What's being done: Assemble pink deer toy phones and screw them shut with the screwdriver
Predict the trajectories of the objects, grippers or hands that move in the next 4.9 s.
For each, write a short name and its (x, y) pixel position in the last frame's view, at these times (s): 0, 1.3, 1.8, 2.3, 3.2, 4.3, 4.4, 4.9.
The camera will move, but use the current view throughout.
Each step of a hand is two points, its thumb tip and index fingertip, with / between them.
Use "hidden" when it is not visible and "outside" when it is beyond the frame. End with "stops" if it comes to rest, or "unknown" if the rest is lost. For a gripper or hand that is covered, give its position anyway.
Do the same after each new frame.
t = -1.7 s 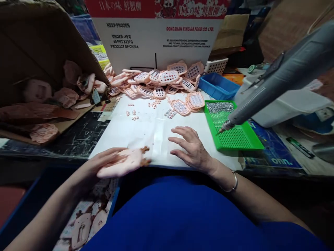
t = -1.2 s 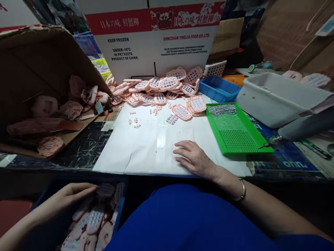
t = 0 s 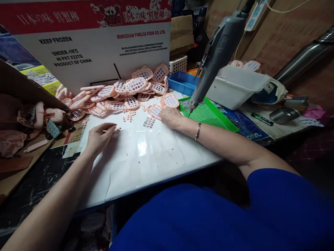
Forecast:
pink phone front shell: hidden (104, 107) (107, 116) (103, 111) (148, 148) (118, 159) (118, 157) (131, 150)
pale number keypad insert: (149, 122) (163, 148) (163, 135) (156, 126) (146, 146) (118, 159) (118, 156) (131, 150)
small pink button strip: hidden hidden hidden hidden hidden hidden (122, 130) (142, 154)
left hand: (117, 124)/(115, 126) (114, 101)/(114, 105) (106, 110)/(103, 111) (99, 100)/(102, 102) (138, 139)/(144, 134) (97, 151)/(112, 142) (99, 149)/(112, 141) (120, 141)/(129, 137)
right hand: (165, 116)/(162, 118) (170, 146)/(158, 145) (166, 133)/(161, 134) (157, 122)/(157, 122) (149, 153)/(148, 152) unknown

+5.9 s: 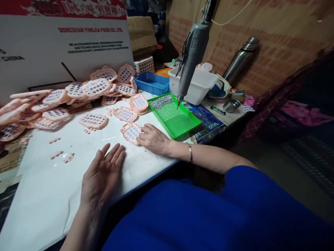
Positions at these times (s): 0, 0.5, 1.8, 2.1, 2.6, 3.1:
pink phone back shell: hidden hidden outside (103, 146) (108, 161) (101, 160)
brown and green circuit board: hidden hidden outside (101, 160) (110, 170) (104, 170)
small round black speaker: hidden hidden outside (112, 169) hidden hidden
left hand: (103, 149)/(109, 144) (32, 146)/(31, 147) outside (94, 165)/(90, 165) (97, 183)/(94, 193) (108, 172)/(105, 160)
right hand: (137, 139)/(138, 141) (140, 143)/(134, 143) (123, 165)/(114, 158) (116, 169)/(109, 157) (128, 165)/(125, 165) (116, 172)/(120, 172)

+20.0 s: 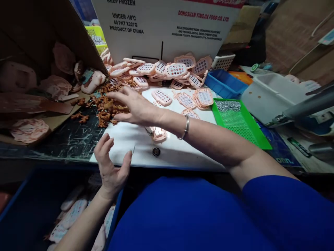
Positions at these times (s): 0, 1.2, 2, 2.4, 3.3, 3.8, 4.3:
pink phone back shell: (158, 132) (158, 132) (158, 132) (158, 132) (185, 152) (185, 149) (193, 145)
brown and green circuit board: (151, 130) (174, 144) (176, 150) (177, 153) (174, 171) (172, 164) (177, 156)
small round black speaker: (156, 151) (200, 148) (203, 154) (208, 148) (198, 148) (196, 148) hidden
left hand: (128, 152)/(114, 136) (182, 144)/(171, 138) (173, 149)/(168, 146) (184, 158)/(185, 148) (172, 169)/(182, 167) (176, 162)/(181, 160) (180, 153)/(185, 154)
right hand: (115, 113)/(115, 103) (199, 151)/(195, 147) (203, 155)/(197, 152) (210, 149)/(204, 147) (198, 148)/(192, 145) (197, 146)/(194, 149) (189, 149)/(181, 136)

